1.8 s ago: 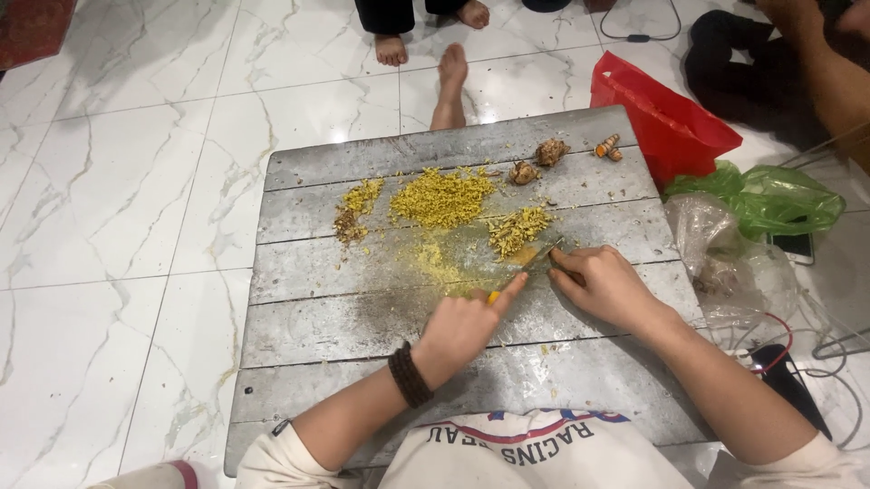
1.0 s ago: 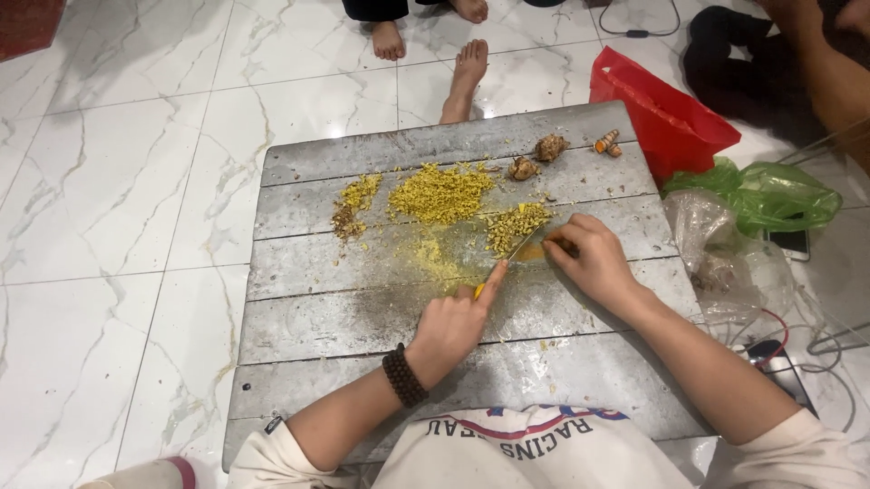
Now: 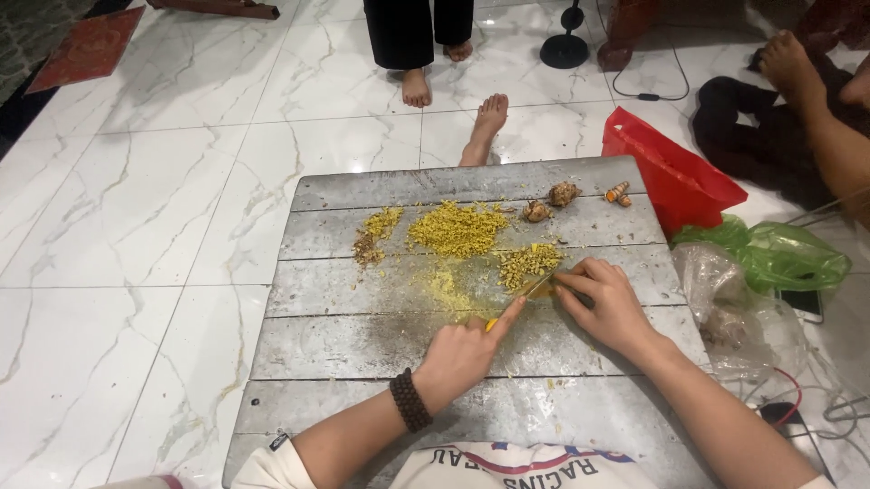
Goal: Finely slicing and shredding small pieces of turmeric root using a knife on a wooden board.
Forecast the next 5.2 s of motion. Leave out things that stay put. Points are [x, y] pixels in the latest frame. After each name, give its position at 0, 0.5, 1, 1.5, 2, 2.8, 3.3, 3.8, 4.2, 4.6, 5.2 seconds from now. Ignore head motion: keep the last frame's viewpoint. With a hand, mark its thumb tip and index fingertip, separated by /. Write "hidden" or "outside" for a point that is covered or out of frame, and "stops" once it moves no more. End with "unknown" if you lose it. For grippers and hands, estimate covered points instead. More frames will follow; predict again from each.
knife with yellow handle: [522, 297] [522, 296] [522, 296] [516, 300] [518, 301] [522, 306] [526, 302] [526, 303] [530, 305] [508, 279] [500, 277]
left hand: [482, 335]/[520, 295] [483, 335]/[518, 294] [482, 335]/[518, 296] [479, 340]/[516, 296] [478, 342]/[517, 301] [481, 342]/[521, 306] [483, 339]/[524, 301] [486, 342]/[526, 304] [489, 343]/[530, 304] [483, 328]/[506, 281] [462, 305]/[489, 276]
right hand: [557, 293]/[554, 280] [554, 288]/[553, 282] [548, 291]/[555, 285] [564, 292]/[563, 288] [545, 295]/[550, 291] [552, 305]/[550, 297] [557, 306]/[555, 299] [558, 312]/[554, 300] [559, 310]/[554, 298] [542, 314]/[544, 291] [574, 281]/[576, 281]

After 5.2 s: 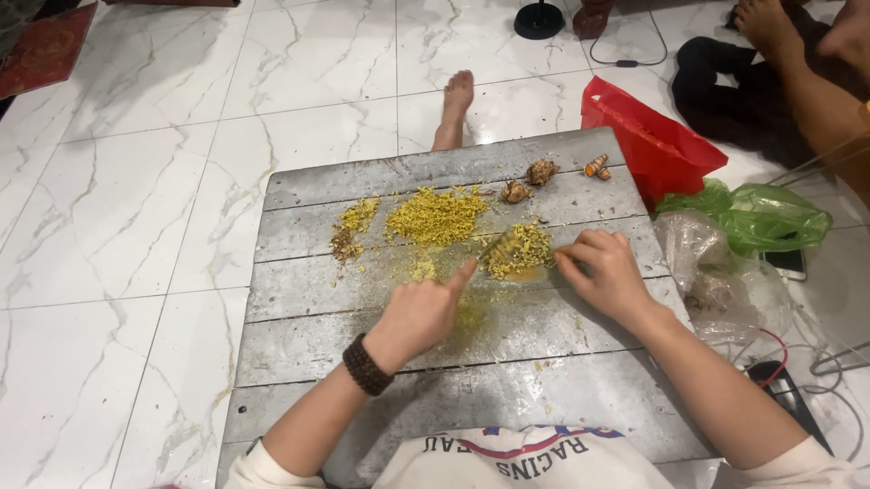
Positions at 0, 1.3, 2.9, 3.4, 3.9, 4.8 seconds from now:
knife with yellow handle: [478, 259] [454, 271] [452, 259] [449, 258] stops
clear plastic bag: [712, 277] [704, 278] hidden outside [853, 167] [681, 234]
red cable: [784, 355] hidden hidden [847, 279] [825, 268] [756, 290]
left hand: [443, 292]/[468, 260] [425, 317]/[438, 276] [428, 311]/[438, 274] [428, 309]/[435, 274] [427, 312]/[435, 277] [422, 314]/[430, 280]
right hand: [556, 255]/[558, 256] [764, 270]/[768, 245] unknown

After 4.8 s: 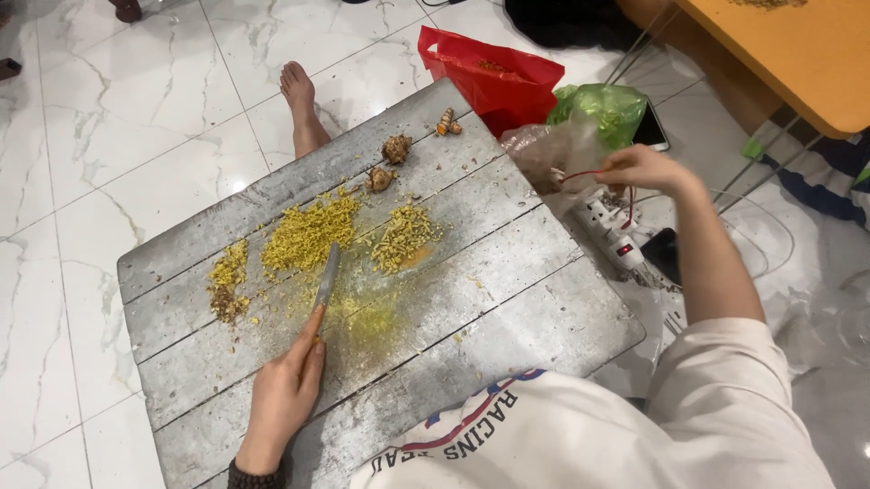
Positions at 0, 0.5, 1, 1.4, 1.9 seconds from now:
clear plastic bag: [551, 160] [582, 180] [565, 181] [575, 182] [575, 184]
red cable: [627, 187] [647, 220] [668, 254] stops
right hand: [598, 180]/[604, 186] [635, 279]/[646, 276] [570, 212]/[570, 207] [583, 222]/[584, 220] [604, 266]/[609, 261]

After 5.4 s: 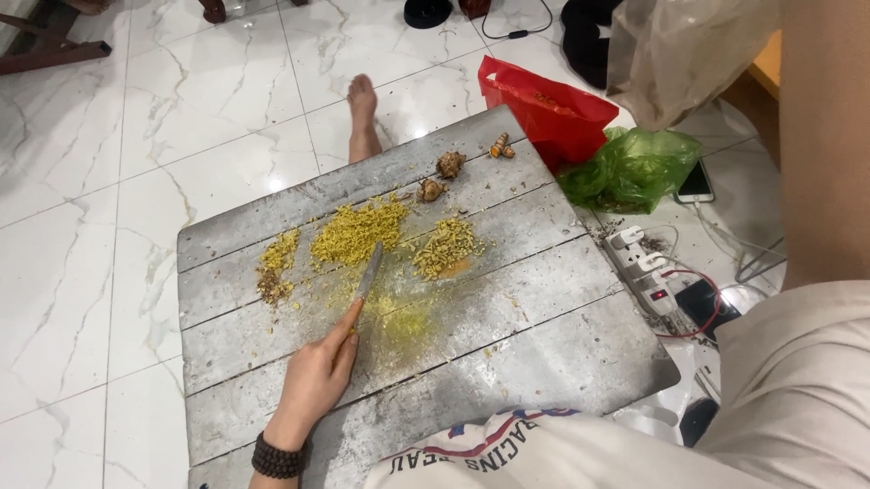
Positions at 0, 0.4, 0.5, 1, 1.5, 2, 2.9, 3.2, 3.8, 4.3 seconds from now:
knife with yellow handle: [367, 283] [365, 283] [366, 282] [357, 292] [351, 306] [346, 307] [362, 316] [412, 308] [409, 306] [421, 306]
clear plastic bag: hidden [643, 93] [630, 109] [607, 152] [582, 268] stops
small turmeric piece for slicing: [458, 268] [458, 268] [458, 268] [458, 268] [458, 268] [452, 254] [440, 229] [465, 237] [456, 270] [462, 272]
pile of shredded turmeric: [446, 247] [446, 247] [446, 247] [446, 247] [430, 257] [414, 268] [404, 272] stops
left hand: [356, 342]/[358, 302] [354, 341]/[356, 300] [353, 341]/[355, 301] [345, 341]/[336, 296] [334, 353]/[338, 311] [331, 357]/[334, 314] [345, 358]/[351, 318] [391, 335]/[408, 306] [389, 347]/[409, 302] [390, 352]/[416, 310]

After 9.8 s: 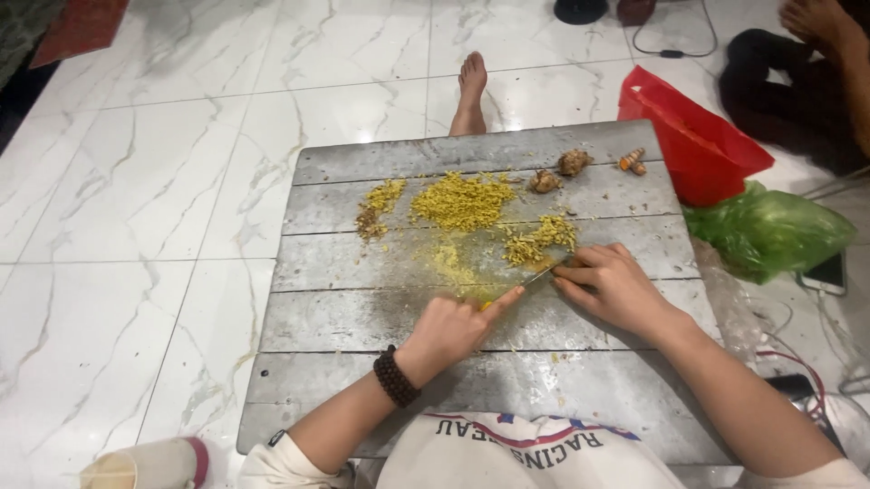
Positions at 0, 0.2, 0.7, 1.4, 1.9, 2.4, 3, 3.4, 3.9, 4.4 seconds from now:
knife with yellow handle: [523, 285] [516, 281] [497, 270] [488, 250] [368, 204] [419, 221] [497, 286] [506, 289] [502, 267] [522, 278]
pile of shredded turmeric: [540, 239] [540, 239] [540, 239] [535, 236] [520, 245] [525, 242] [533, 243] [537, 242] stops
left hand: [482, 316]/[517, 286] [479, 313]/[513, 282] [463, 305]/[500, 267] [455, 292]/[476, 254] [375, 243]/[369, 214] [397, 255]/[397, 233] [457, 310]/[467, 293] [482, 308]/[496, 284] [475, 301]/[481, 279] [486, 306]/[492, 286]
right hand: [557, 285]/[554, 275] [556, 284]/[552, 275] [553, 284]/[549, 269] [548, 262]/[552, 261] [534, 250]/[531, 249] [540, 250]/[530, 244] [567, 253]/[559, 249] [565, 260]/[557, 251] [577, 246]/[567, 227] [567, 251]/[560, 230]

